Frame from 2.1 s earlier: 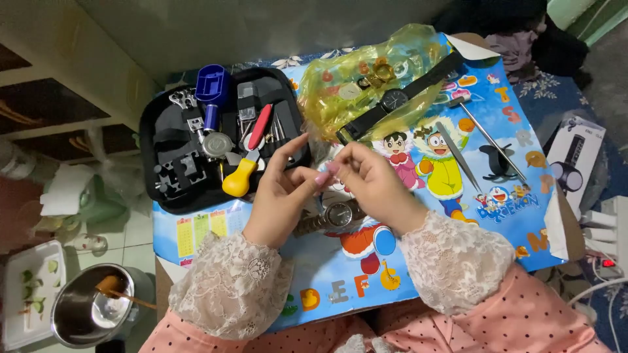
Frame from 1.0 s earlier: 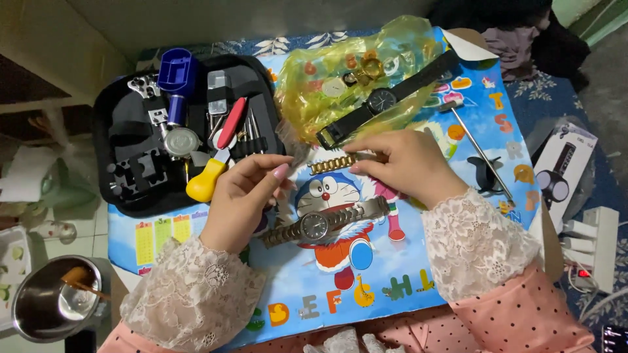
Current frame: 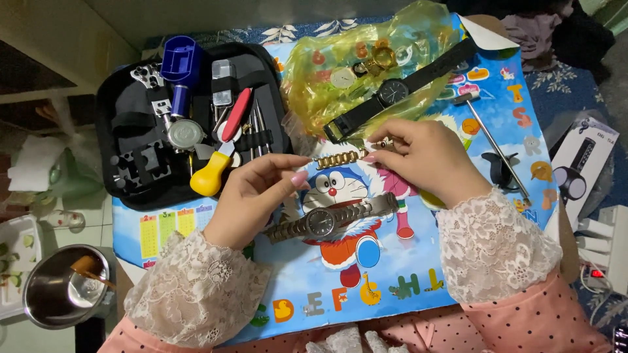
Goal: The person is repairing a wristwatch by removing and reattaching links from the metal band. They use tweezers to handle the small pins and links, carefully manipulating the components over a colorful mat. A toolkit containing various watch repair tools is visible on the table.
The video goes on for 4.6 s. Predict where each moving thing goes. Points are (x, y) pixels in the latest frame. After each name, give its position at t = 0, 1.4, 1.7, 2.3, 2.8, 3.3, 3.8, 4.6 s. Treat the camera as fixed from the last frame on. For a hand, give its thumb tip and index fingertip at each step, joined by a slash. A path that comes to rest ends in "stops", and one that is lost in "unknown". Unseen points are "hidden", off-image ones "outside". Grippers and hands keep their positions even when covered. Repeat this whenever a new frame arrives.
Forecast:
small gold watch link: (305, 169) (332, 185) (313, 175) (297, 168) (306, 171) (314, 176) stops
left hand: (308, 176)/(311, 159) (330, 190)/(334, 181) (316, 180)/(318, 168) (302, 173)/(302, 164) (306, 174)/(308, 166) (313, 184)/(317, 170) stops
right hand: (376, 158)/(372, 145) (335, 194)/(327, 170) (354, 155)/(325, 141) (362, 166)/(330, 140) (339, 164)/(328, 161) (352, 165)/(357, 153) (344, 170)/(346, 163) (345, 168)/(348, 161)

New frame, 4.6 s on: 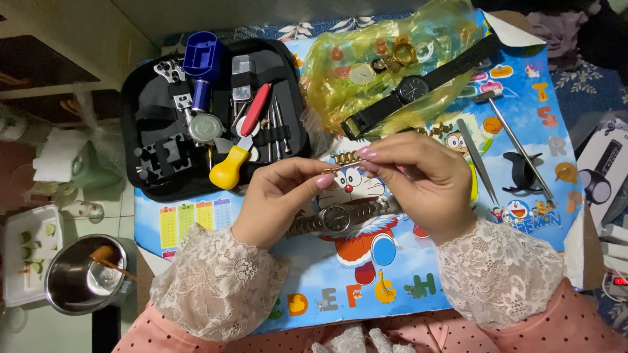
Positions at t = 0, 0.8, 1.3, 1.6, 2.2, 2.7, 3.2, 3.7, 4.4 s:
small gold watch link: (328, 173) (333, 176) (336, 178) stops
left hand: (329, 179)/(335, 171) (336, 186)/(340, 177) (335, 189)/(339, 181) (335, 189)/(339, 178) (344, 188)/(345, 175) (346, 188)/(346, 176) (345, 191)/(344, 178) stops
right hand: (363, 165)/(368, 157) (355, 174)/(358, 157) (362, 168)/(349, 161) (361, 172)/(361, 163) (365, 159)/(363, 155) (376, 152)/(375, 149) (363, 159)/(365, 169) (365, 158)/(355, 160) (361, 162)/(367, 181)

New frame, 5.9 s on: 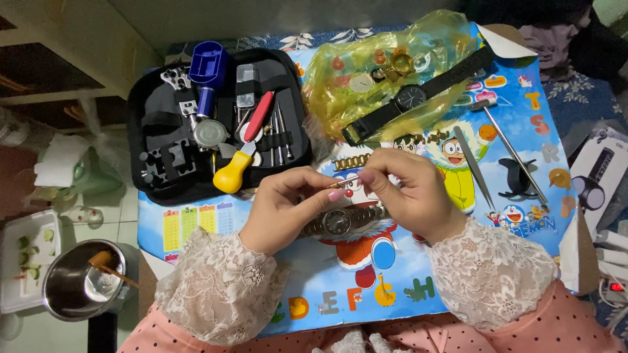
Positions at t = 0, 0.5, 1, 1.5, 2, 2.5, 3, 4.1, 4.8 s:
left hand: (345, 196)/(345, 184) (345, 196)/(344, 185) (342, 197)/(341, 186) (346, 197)/(344, 186) (345, 194)/(344, 182) (328, 177)/(335, 184) (326, 179)/(331, 190) (338, 185)/(341, 187) (340, 186)/(343, 188)
right hand: (364, 163)/(365, 189) (358, 166)/(358, 182) (361, 163)/(364, 186) (363, 162)/(368, 191) (359, 161)/(358, 172) (369, 159)/(373, 186) (363, 163)/(365, 186) (356, 165)/(363, 188) (351, 170)/(363, 192)

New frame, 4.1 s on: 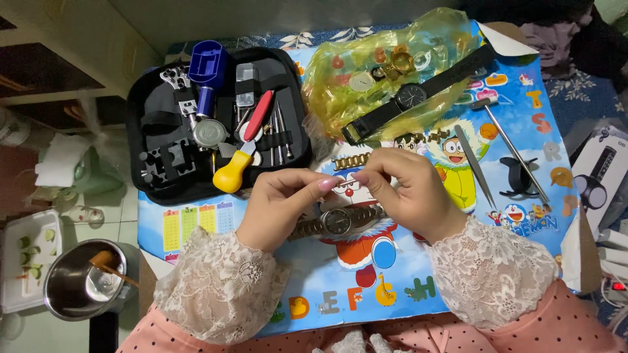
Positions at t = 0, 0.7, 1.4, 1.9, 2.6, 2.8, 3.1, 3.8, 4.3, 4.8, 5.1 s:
small gold watch link: (339, 183) (341, 184) (349, 186) (348, 195) (348, 188) (348, 190) (343, 192) (357, 220) (346, 202) (344, 197) (345, 196)
thin steel pin punch: (349, 182) (348, 186) (360, 199) hidden hidden hidden hidden hidden hidden hidden hidden
left hand: (340, 184)/(343, 186) (342, 185)/(345, 187) (350, 196)/(352, 188) (348, 201)/(351, 189) (343, 194)/(345, 191) (344, 197)/(344, 194) (340, 197)/(342, 194) (353, 227)/(352, 221) (342, 207)/(343, 203) (340, 201)/(340, 196) (339, 200)/(340, 194)
right hand: (358, 164)/(365, 187) (353, 169)/(366, 191) (355, 177)/(361, 176) (349, 188)/(350, 203) (435, 245)/(456, 225) (420, 255)/(451, 220) (431, 197)/(484, 185) (403, 129)/(473, 123) (407, 141)/(408, 131) (371, 160)/(362, 150) (376, 157)/(370, 151)

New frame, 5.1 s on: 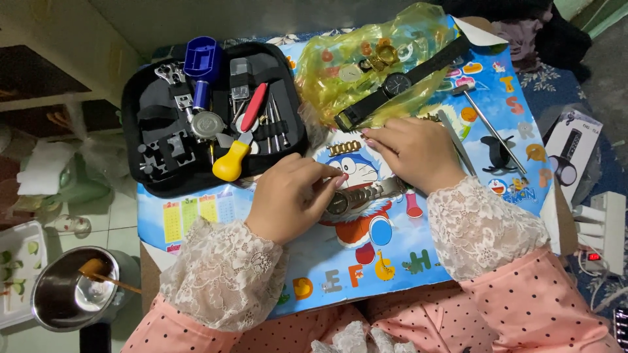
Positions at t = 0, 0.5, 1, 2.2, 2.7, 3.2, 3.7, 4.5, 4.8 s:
small gold watch link: (343, 175) (348, 179) hidden (339, 160) (349, 167) (360, 174) (335, 153) stops
thin steel pin punch: hidden hidden hidden (424, 129) (382, 170) (361, 161) (354, 147) stops
left hand: (339, 178)/(339, 173) (342, 184)/(344, 179) (345, 163)/(357, 178) (338, 162)/(338, 158) (378, 199)/(376, 198) (358, 177)/(357, 174) (333, 154)/(335, 152) stops
right hand: (369, 140)/(363, 135) (367, 134)/(370, 134) (346, 176)/(341, 158) (428, 113)/(426, 93) (412, 154)/(390, 130) (367, 157)/(353, 140) (370, 140)/(363, 138) (363, 141)/(353, 143) (366, 140)/(357, 142)

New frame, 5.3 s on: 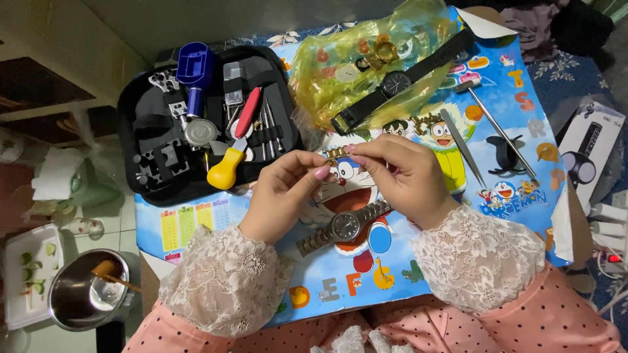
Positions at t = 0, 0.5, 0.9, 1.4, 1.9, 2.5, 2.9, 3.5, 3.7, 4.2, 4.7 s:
small gold watch link: (329, 164) (328, 164) (328, 164) (332, 170) (332, 171) (332, 175) (336, 175) (329, 175) (330, 178) (333, 180) (335, 181)
thin steel pin punch: (341, 159) (341, 159) (341, 162) (342, 169) (343, 170) (345, 173) (347, 177) (343, 171) (345, 173) stops
left hand: (326, 169)/(330, 163) (325, 170)/(329, 165) (329, 165)/(330, 158) (337, 172)/(337, 160) (341, 176)/(341, 165) (346, 180)/(345, 169) (341, 180)/(339, 169) (341, 180)/(338, 167) (342, 183)/(339, 170) stops
right hand: (357, 149)/(346, 151) (358, 151)/(343, 153) (353, 155)/(342, 156) (346, 166)/(346, 168) (346, 166)/(349, 172) (342, 169)/(351, 179) (350, 175)/(350, 183) (356, 160)/(355, 170) (356, 162)/(356, 174) (355, 160)/(360, 180) (355, 166)/(356, 180)

